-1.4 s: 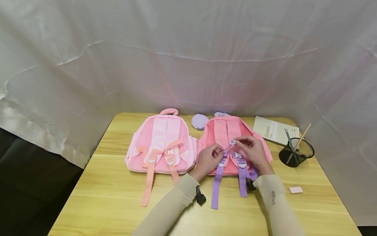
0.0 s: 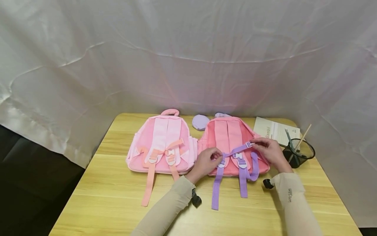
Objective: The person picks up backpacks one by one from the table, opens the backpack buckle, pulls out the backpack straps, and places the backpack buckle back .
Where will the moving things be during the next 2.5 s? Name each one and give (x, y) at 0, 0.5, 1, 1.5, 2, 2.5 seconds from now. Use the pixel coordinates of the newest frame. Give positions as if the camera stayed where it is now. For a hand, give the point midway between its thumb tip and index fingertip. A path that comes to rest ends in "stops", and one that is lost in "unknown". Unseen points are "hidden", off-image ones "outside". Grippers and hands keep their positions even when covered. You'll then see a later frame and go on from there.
left hand: (223, 157) (223, 157) (223, 157) (223, 157) (222, 149) (187, 123)
right hand: (252, 143) (250, 145) (250, 145) (250, 146) (249, 142) (253, 125)

